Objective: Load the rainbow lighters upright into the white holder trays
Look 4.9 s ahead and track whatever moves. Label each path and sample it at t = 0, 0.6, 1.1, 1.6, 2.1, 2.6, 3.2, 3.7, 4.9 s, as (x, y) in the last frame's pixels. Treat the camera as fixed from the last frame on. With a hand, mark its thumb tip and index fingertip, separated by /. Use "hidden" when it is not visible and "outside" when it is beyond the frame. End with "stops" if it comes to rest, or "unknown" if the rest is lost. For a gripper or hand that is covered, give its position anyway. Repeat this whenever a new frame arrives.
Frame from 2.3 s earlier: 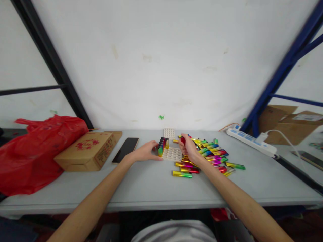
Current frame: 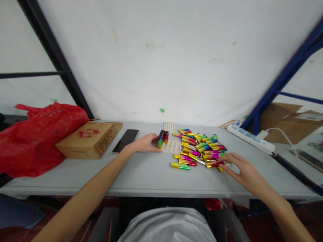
silver and gold lighter: (225, 165) (225, 165) (231, 166) (215, 136) (177, 131) (176, 135) (176, 133) (166, 141) (164, 138)
red and gold lighter: (214, 163) (219, 172) stops
right hand: (221, 164)/(217, 160) (235, 174)/(230, 165) (236, 169)/(231, 165) (216, 129)/(213, 134) (178, 122)/(176, 133) (175, 127)/(176, 137) (175, 126)/(173, 137) (164, 136)/(168, 140) (196, 134)/(197, 137)

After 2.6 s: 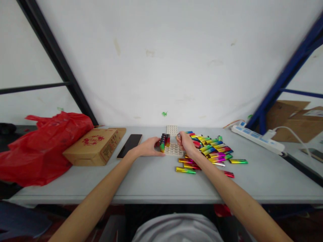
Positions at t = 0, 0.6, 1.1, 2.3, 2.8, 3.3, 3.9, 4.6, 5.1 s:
silver and gold lighter: (180, 138) (179, 137) (170, 145) (168, 142) (168, 142) (168, 142) (168, 142) (168, 142) hidden
green and gold lighter: hidden hidden hidden hidden (200, 142) (195, 144) (190, 133) (182, 138) (170, 146)
right hand: (178, 130)/(180, 140) (178, 129)/(177, 140) (168, 139)/(172, 143) (200, 136)/(201, 139) (195, 144)/(196, 142) (193, 147)/(194, 145) (189, 125)/(187, 129) (178, 135)/(183, 142) (170, 143)/(175, 148)

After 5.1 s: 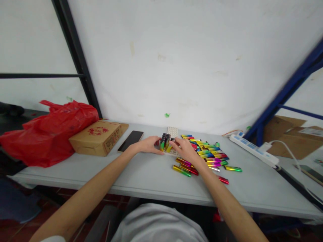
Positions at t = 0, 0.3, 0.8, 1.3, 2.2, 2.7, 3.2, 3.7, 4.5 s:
magenta and gold lighter: hidden hidden hidden (184, 162) (183, 160) (183, 149) (186, 121) (183, 134) (180, 139)
silver and gold lighter: (213, 168) (213, 168) (213, 168) (202, 169) (200, 169) stops
right hand: (170, 142)/(174, 148) (167, 144)/(170, 145) (169, 145)/(174, 146) (196, 168)/(194, 167) (185, 163)/(186, 161) (185, 152)/(185, 150) (187, 123)/(187, 120) (182, 129)/(182, 131) (175, 136)/(179, 145)

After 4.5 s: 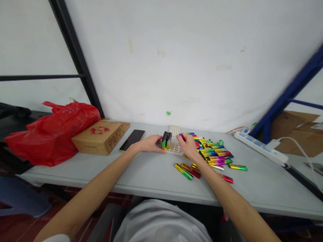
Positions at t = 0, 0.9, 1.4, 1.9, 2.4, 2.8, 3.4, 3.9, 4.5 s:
magenta and gold lighter: (182, 138) (168, 146) stops
red and gold lighter: hidden hidden hidden (195, 139) (196, 133) (192, 133) (187, 136) (185, 137) (177, 139)
right hand: (177, 134)/(181, 143) (169, 146)/(172, 147) (177, 140)/(180, 145) (193, 140)/(193, 140) (194, 135)/(193, 135) (192, 127)/(189, 132) (181, 132)/(186, 142) (179, 134)/(183, 142) (176, 137)/(178, 142)

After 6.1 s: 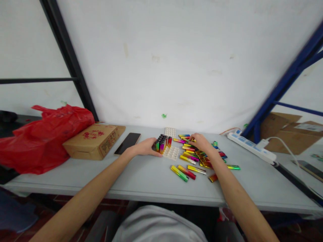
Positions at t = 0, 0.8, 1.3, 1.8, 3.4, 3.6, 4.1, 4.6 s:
blue and gold lighter: (190, 140) (185, 139) (183, 138) (177, 142) (169, 143) stops
green and gold lighter: (215, 145) (215, 145) (215, 145) (215, 145) (216, 143) (217, 134) (191, 133) (186, 138)
right hand: (190, 142)/(190, 142) (184, 131)/(182, 138) (178, 136)/(181, 144) (175, 137)/(177, 143) (214, 142)/(216, 143) (214, 135)/(214, 136) (186, 129)/(189, 139) (180, 135)/(182, 143)

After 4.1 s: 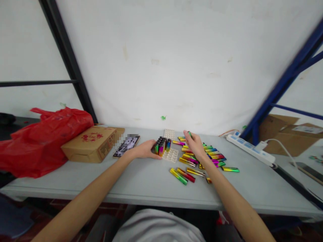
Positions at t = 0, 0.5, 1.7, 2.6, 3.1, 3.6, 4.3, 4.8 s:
green and gold lighter: (190, 135) (185, 141) (168, 148) stops
right hand: (185, 132)/(189, 141) (179, 137)/(182, 145) (166, 148)/(170, 147) (205, 139)/(205, 139) (206, 144)/(204, 141) (204, 146)/(204, 142) (193, 141)/(190, 142) (192, 142)/(192, 141)

